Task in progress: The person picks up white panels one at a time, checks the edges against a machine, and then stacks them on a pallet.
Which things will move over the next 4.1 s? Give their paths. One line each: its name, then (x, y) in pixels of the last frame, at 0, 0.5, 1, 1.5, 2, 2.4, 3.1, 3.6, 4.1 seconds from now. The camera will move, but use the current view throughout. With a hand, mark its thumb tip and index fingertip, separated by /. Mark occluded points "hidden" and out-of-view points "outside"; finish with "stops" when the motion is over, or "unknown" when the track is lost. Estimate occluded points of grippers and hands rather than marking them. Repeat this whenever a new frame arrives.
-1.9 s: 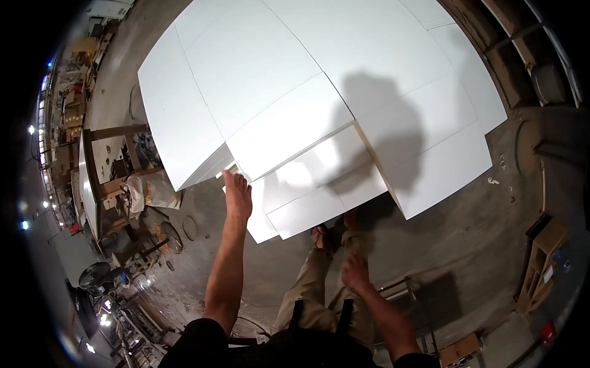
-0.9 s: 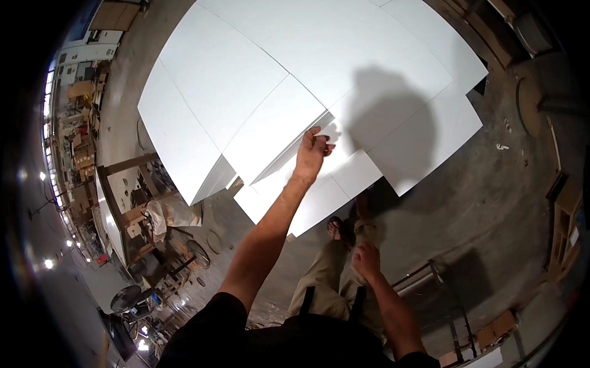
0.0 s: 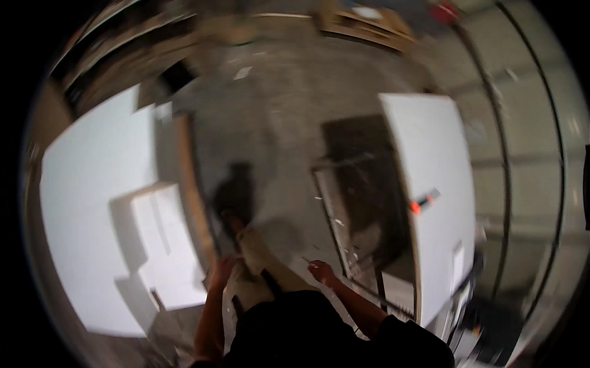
small white panel: hidden (464, 298) (464, 298) (464, 299) (459, 265) (450, 263) (449, 277) (450, 276) (462, 277)
small white panel: hidden hidden hidden hidden (474, 335) (474, 335) (474, 335) (474, 335) (473, 294)
left hand: (235, 259)/(236, 260) (265, 276)/(262, 282) (425, 268)/(423, 262) (455, 268)/(458, 261) (451, 246)/(453, 240) (444, 241)/(444, 234) (431, 264)/(448, 252) (431, 263)/(448, 252) (453, 276)/(454, 265)
right hand: (308, 267)/(309, 264) (426, 288)/(430, 283) (444, 287)/(448, 290) (456, 293)/(453, 293) (446, 289)/(444, 290) (442, 285)/(438, 285) (432, 297)/(441, 297) (437, 296)/(444, 296) (453, 287)/(452, 285)

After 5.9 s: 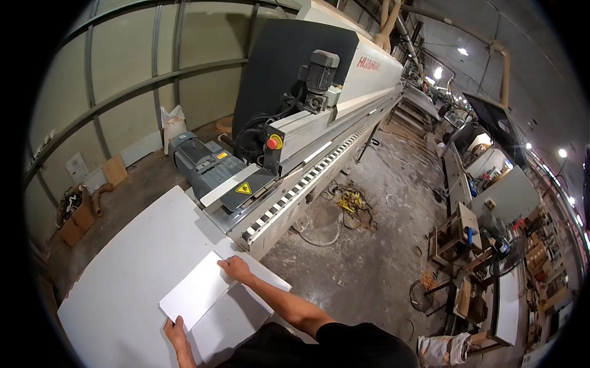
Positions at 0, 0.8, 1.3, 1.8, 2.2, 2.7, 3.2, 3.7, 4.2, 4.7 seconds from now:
small white panel: (196, 291) (196, 292) (190, 296) (199, 304) (192, 317) (194, 318) hidden hidden hidden hidden
small white panel: (318, 152) (318, 152) (318, 152) hidden hidden hidden (212, 268) (211, 286) (208, 293) (208, 293)
left hand: (179, 318)/(178, 312) (180, 318)/(176, 312) (183, 320)/(178, 317) (188, 303)/(180, 298) (188, 312)/(178, 309) (187, 312)/(179, 309) (190, 310)/(177, 312) (191, 320)/(175, 316) stops
right hand: (218, 262)/(227, 269) (220, 262)/(227, 266) (228, 263)/(233, 265) (222, 245)/(229, 247) (215, 224)/(217, 234) (211, 267)/(214, 267) (212, 310)/(212, 316) (230, 266)/(234, 267) stops

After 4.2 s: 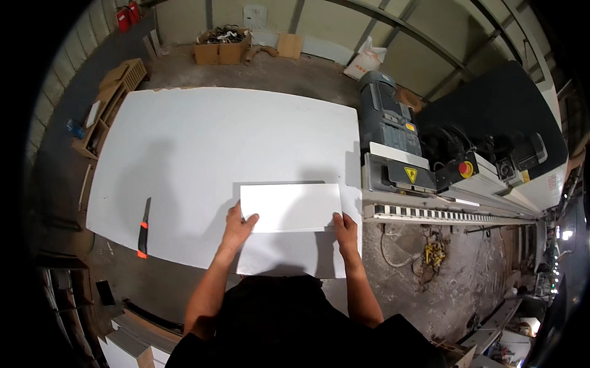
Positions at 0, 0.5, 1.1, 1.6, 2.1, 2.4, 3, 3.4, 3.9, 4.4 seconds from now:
small white panel: (290, 206) (291, 206) (293, 205) (288, 206) (290, 204) (264, 206) hidden hidden hidden hidden
small white panel: (466, 202) (466, 202) (466, 202) (466, 202) (366, 186) (312, 211) (298, 213) (290, 221) (266, 218) (266, 210)
left hand: (255, 217)/(247, 201) (257, 217)/(245, 199) (258, 216)/(245, 199) (253, 213)/(250, 201) (254, 210)/(248, 200) (253, 206)/(246, 202) (261, 208)/(256, 203) (255, 210)/(248, 190) (241, 223)/(219, 194) (239, 224)/(219, 194)
right hand: (335, 215)/(332, 215) (337, 214)/(335, 212) (337, 214)/(334, 213) (369, 186)/(358, 188) (354, 192)/(347, 194) (297, 224)/(294, 226) (339, 200)/(346, 196) (326, 211)/(336, 194) (311, 222)/(329, 193) (316, 222)/(327, 198)

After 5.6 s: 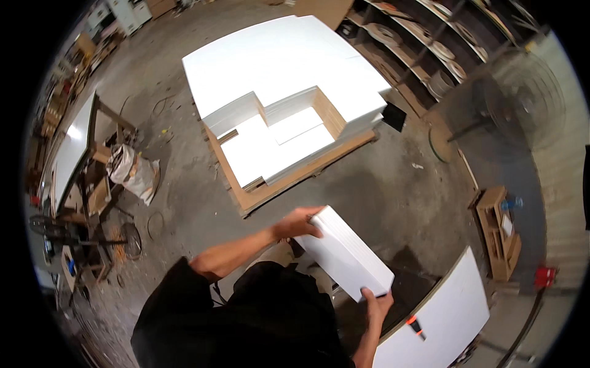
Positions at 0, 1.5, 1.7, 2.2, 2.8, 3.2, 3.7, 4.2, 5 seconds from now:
small white panel: (343, 253) (294, 122) (298, 119) stops
left hand: (321, 237)/(330, 210) (272, 133)/(268, 141) (277, 129)/(272, 137) (275, 136)/(263, 147) (283, 214)/(277, 214) (254, 186)/(251, 187) (283, 236)/(276, 240) (314, 308)/(310, 307) outside
right hand: (363, 290)/(377, 281) (315, 128)/(315, 133) (319, 124)/(319, 128) (316, 173)/(318, 175) (309, 221)/(310, 223) (331, 257)/(334, 256) outside outside outside

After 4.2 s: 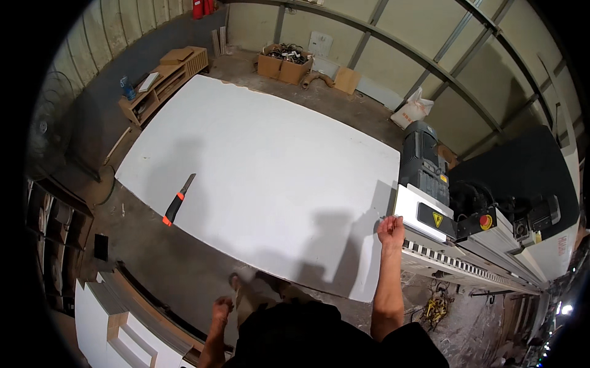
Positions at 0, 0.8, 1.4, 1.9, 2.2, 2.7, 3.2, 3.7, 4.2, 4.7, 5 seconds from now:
small white panel: (413, 212) (324, 217) (316, 219) (322, 213) (314, 213) (315, 215) (313, 214) (314, 213) (318, 213) (326, 215) (331, 217)
small white panel: hidden hidden hidden hidden hidden hidden (486, 239) (486, 239) (486, 239) (486, 239) (444, 213)
left hand: (230, 298)/(231, 301) (304, 230)/(305, 221) (305, 223)/(294, 202) (309, 216)/(300, 197) (332, 220)/(325, 201) (343, 223)/(337, 206) (344, 223)/(338, 206) (344, 223)/(338, 206) (344, 223)/(338, 205) (339, 222)/(335, 205) (360, 223)/(355, 210)
right hand: (406, 217)/(395, 221) (303, 246)/(297, 248) (336, 245)/(354, 230) (336, 246)/(353, 232) (270, 254)/(265, 240) (229, 310)/(240, 303) (229, 304)/(246, 295) (230, 301)/(247, 293) (232, 298)/(249, 289) (385, 221)/(376, 223) (399, 211)/(391, 213)

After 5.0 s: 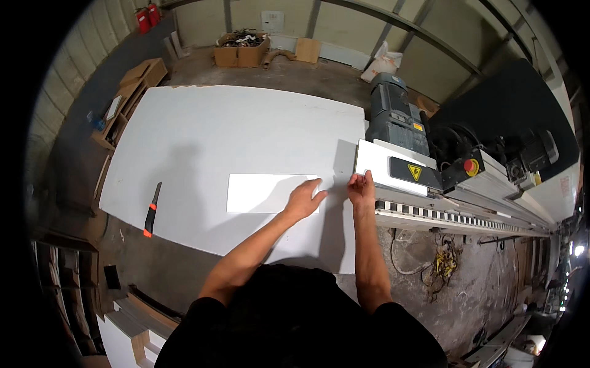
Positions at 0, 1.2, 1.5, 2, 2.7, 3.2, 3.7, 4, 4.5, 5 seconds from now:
small white panel: (383, 168) (272, 191) (271, 190) (273, 193) (273, 194) (273, 194) (273, 194) hidden hidden hidden
small white panel: hidden hidden hidden hidden (412, 188) (384, 171) (326, 185) (282, 191) (276, 193) (275, 193)
left hand: (325, 192)/(319, 179) (239, 215)/(231, 192) (238, 213)/(231, 193) (241, 218)/(232, 196) (238, 220)/(225, 200) (270, 218)/(265, 201) (293, 203)/(290, 187) (243, 202)/(243, 188) (240, 217)/(232, 193) (240, 218)/(231, 194)
right hand: (370, 172)/(361, 175) (315, 218)/(323, 203) (316, 216)/(322, 202) (316, 216)/(323, 204) (345, 198)/(344, 195) (378, 179)/(369, 179) (319, 206)/(318, 205) (335, 203)/(336, 201) (321, 214)/(326, 203) (319, 214)/(325, 206)

